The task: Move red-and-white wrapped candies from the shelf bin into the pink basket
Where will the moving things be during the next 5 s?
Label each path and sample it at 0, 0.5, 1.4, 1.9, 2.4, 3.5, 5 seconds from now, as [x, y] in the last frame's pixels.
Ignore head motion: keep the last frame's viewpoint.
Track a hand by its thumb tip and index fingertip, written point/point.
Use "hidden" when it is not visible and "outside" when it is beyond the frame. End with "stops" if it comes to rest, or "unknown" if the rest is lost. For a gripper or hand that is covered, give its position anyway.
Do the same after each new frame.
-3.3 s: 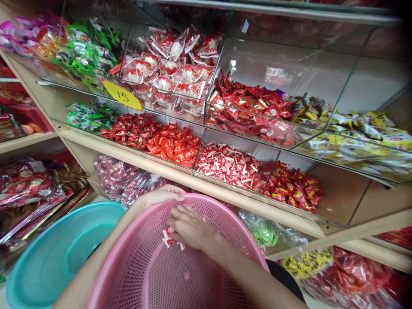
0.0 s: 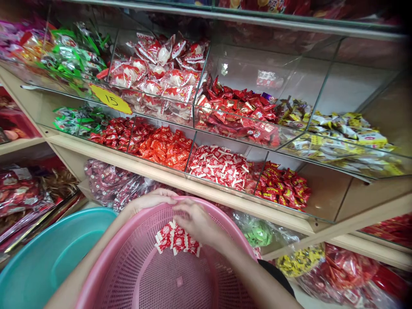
red-and-white wrapped candy: hidden [229, 178] [184, 212] [173, 220] [177, 220] hidden hidden
red-and-white wrapped candy: hidden hidden hidden hidden hidden [223, 171] [176, 203]
right hand: [176, 216]/[169, 210] [230, 178]/[227, 173] [183, 217]/[179, 210] [172, 225]/[170, 218] [177, 225]/[176, 220] [215, 174]/[216, 163] [176, 206]/[175, 201]

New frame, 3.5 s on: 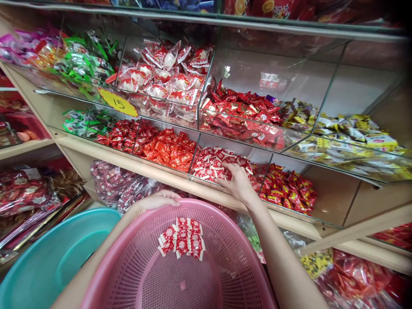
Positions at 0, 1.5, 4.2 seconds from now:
red-and-white wrapped candy: [227, 173] [181, 204] [171, 226]
right hand: [219, 176]/[219, 165] [180, 207]/[179, 202] [169, 232]/[169, 221]

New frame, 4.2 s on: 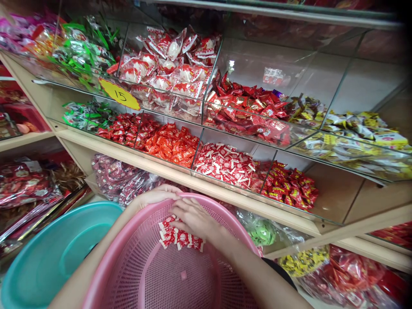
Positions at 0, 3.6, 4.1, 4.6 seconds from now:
right hand: [171, 225]/[171, 215] [173, 263]/[164, 255] [179, 246]/[170, 234] [189, 200]/[189, 199]

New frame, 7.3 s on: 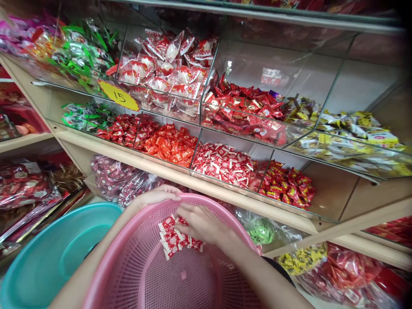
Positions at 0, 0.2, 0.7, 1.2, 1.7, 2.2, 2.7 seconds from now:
red-and-white wrapped candy: hidden hidden [215, 169] [221, 172] [179, 233] [174, 239] hidden
right hand: [177, 226]/[176, 221] [209, 182]/[205, 180] [212, 171]/[212, 169] [214, 174]/[214, 171] [178, 240]/[180, 237] [175, 241]/[177, 240] [182, 220]/[181, 216]

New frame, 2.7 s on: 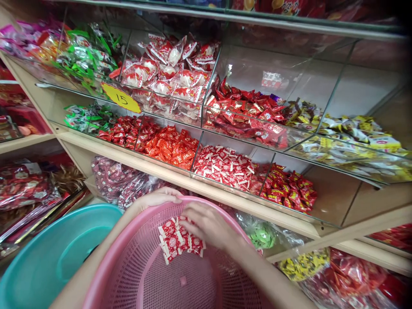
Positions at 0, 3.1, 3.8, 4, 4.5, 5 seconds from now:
red-and-white wrapped candy: hidden hidden [214, 161] [220, 167] [201, 232] [196, 235]
right hand: [183, 223]/[182, 219] [196, 231]/[200, 232] [213, 164]/[213, 167] [219, 167]/[217, 169] [208, 237]/[207, 240] [199, 242]/[201, 241]

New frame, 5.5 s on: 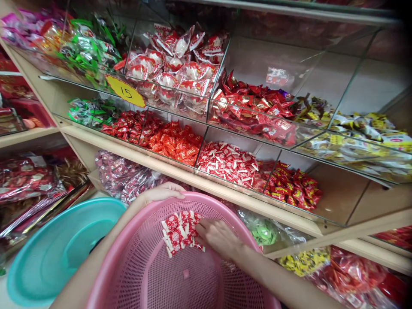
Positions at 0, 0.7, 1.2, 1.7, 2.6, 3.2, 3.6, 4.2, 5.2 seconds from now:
right hand: [197, 235]/[200, 234] [201, 232]/[196, 232] [198, 234]/[195, 230] [198, 231]/[194, 231] [188, 240]/[181, 230] [181, 244]/[185, 239] [203, 228]/[205, 234] [190, 236]/[200, 238] [188, 231]/[190, 227]

